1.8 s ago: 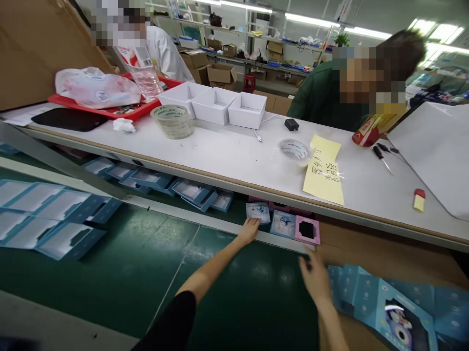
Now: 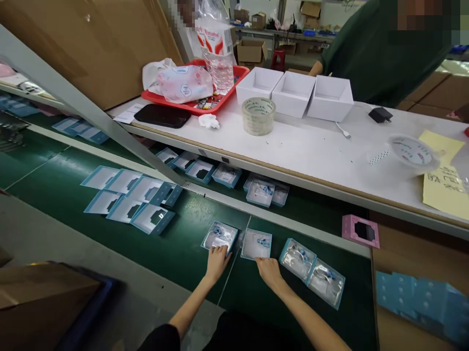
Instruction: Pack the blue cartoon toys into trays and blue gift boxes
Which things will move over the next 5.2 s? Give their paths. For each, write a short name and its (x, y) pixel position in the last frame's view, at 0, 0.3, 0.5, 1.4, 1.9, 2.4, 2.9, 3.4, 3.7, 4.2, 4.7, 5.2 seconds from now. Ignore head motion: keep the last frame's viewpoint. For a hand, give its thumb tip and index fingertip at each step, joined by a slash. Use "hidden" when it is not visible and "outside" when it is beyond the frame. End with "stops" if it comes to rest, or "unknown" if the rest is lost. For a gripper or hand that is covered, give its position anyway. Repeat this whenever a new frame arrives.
blue box base with clear tray: (298, 259) (298, 259) (303, 260) (304, 270) stops
blue box base with clear tray: (221, 237) (248, 253) (255, 262) (230, 249) (210, 239) (213, 242) (219, 250) (224, 249) (226, 251) (223, 252) (216, 255) (252, 250)
blue box base with clear tray: (256, 245) (270, 251) (276, 253) stops
left hand: (230, 249)/(230, 249) (250, 263)/(253, 250) (260, 268)/(257, 249) (235, 235)/(238, 230) (222, 234)/(225, 225) (225, 236)/(227, 229) (230, 237)/(231, 244) (233, 238)/(230, 246) (233, 236)/(229, 245) (234, 256)/(226, 238) (223, 240)/(221, 229) (246, 207)/(246, 197)
right hand: (261, 262)/(257, 263) (274, 271)/(269, 262) (288, 279)/(290, 264) (254, 238)/(261, 230) (241, 237)/(250, 228) (243, 243)/(250, 232) (245, 244)/(247, 234) (246, 245)/(247, 234) (246, 243)/(247, 233) (238, 247)/(242, 231) (255, 250)/(264, 237) (289, 230)/(295, 220)

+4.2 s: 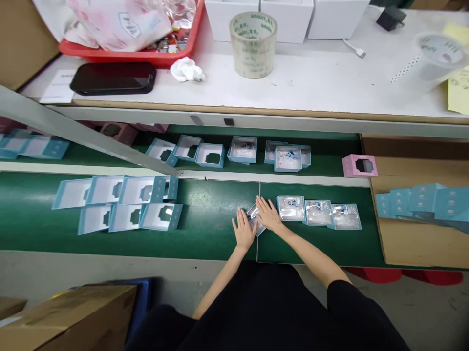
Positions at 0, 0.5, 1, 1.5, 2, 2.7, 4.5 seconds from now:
blue box base with clear tray: (255, 218) (249, 217) (270, 192) stops
blue box base with clear tray: (243, 148) (243, 148) (243, 148) (265, 181) (270, 222) stops
blue box base with clear tray: (287, 158) (287, 158) (287, 158) (304, 190) (298, 228) stops
blue box base with clear tray: hidden hidden hidden (250, 150) (250, 150) (256, 153) (323, 223)
blue box base with clear tray: hidden (279, 151) (279, 151) (279, 151) (279, 151) (280, 156) (354, 225)
left hand: (256, 222)/(243, 210) (240, 212)/(234, 205) (254, 176)/(250, 166) (266, 204)/(277, 192) (274, 241)/(285, 235) (263, 163)/(264, 156) unknown
right hand: (257, 213)/(256, 199) (275, 210)/(279, 197) (302, 184)/(304, 174) (297, 214)/(284, 208) (293, 244)/(283, 238) (293, 164)/(288, 162) (302, 260)/(295, 253)

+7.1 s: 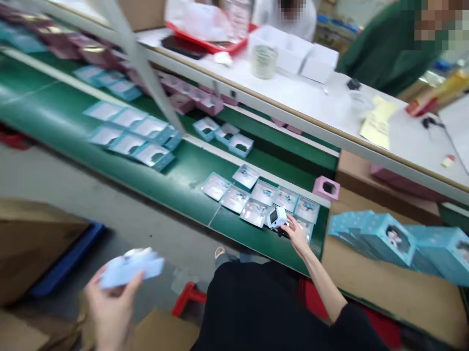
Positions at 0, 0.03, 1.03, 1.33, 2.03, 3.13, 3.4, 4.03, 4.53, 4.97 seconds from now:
blue Mickey toy camera: (277, 217) (282, 220) (300, 227) (300, 230) stops
blue Mickey toy camera: (162, 248) (162, 248) (213, 200) (229, 213) (282, 221) stops
right hand: (281, 225)/(282, 214) (286, 226)/(288, 216) (302, 229)/(296, 233) (301, 229)/(295, 231) (282, 227)/(283, 213) (285, 215)/(286, 212) (285, 214)/(285, 211) (272, 212)/(278, 209) (288, 215)/(294, 219) (288, 220)/(291, 219)

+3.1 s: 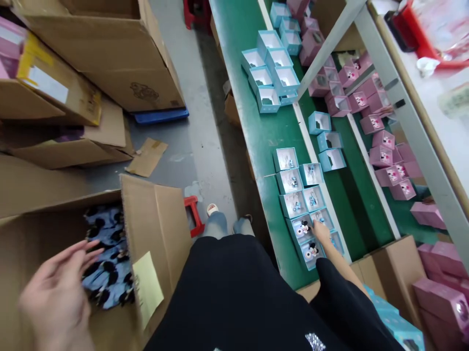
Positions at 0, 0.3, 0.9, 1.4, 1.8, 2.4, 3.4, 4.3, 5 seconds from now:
blue box base with clear tray: (302, 228) (302, 228) (303, 227) (302, 226) (302, 227) (301, 237) (284, 240) (289, 234) (293, 235)
blue Mickey toy camera: (303, 228) (303, 228) (303, 228) (303, 228) (304, 228) (305, 236) (288, 239) (291, 234) (295, 234)
left hand: (99, 241)/(98, 235) (154, 226)/(150, 220) (180, 228)/(175, 222) (241, 216)/(238, 216) (298, 223)/(290, 219) (302, 230)/(289, 219) (291, 227)/(286, 225) (289, 225)/(289, 220) (295, 225)/(293, 223)
right hand: (311, 226)/(313, 225) (311, 225)/(312, 223) (306, 214)/(311, 217) (318, 229)/(317, 236) (312, 232)/(313, 233) (318, 235)/(317, 245) (301, 241)/(295, 249) (298, 242)/(295, 244) (305, 238)/(301, 240)

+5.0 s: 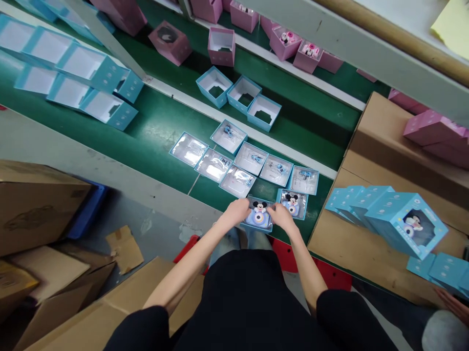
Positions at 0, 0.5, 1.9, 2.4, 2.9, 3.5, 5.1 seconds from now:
blue box base with clear tray: (258, 215) (257, 224) (262, 198) hidden hidden hidden hidden
blue Mickey toy camera: (258, 214) (257, 223) (260, 200) hidden hidden hidden hidden
pair of blue Mickey toy cameras: hidden hidden hidden hidden (197, 337) (195, 336) (191, 350)
left hand: (249, 209)/(249, 206) (245, 222)/(245, 213) (230, 229)/(229, 213) outside outside outside outside
right hand: (270, 208)/(271, 211) (269, 221)/(271, 221) (264, 201)/(267, 189) (103, 318)/(58, 345) unknown

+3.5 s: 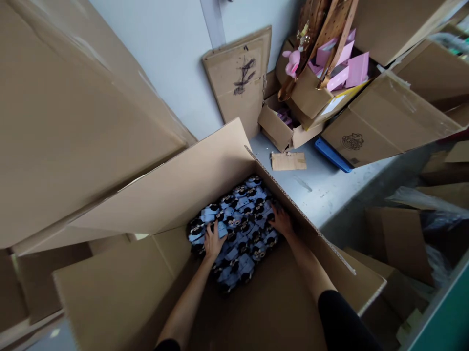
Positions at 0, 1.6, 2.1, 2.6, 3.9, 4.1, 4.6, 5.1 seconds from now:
pair of blue Mickey toy cameras: (218, 231) (220, 248) (282, 263) (433, 300) outside outside stops
blue Mickey toy camera: hidden hidden (280, 221) outside outside outside outside outside
left hand: (225, 233)/(217, 221) (224, 242)/(209, 239) unknown

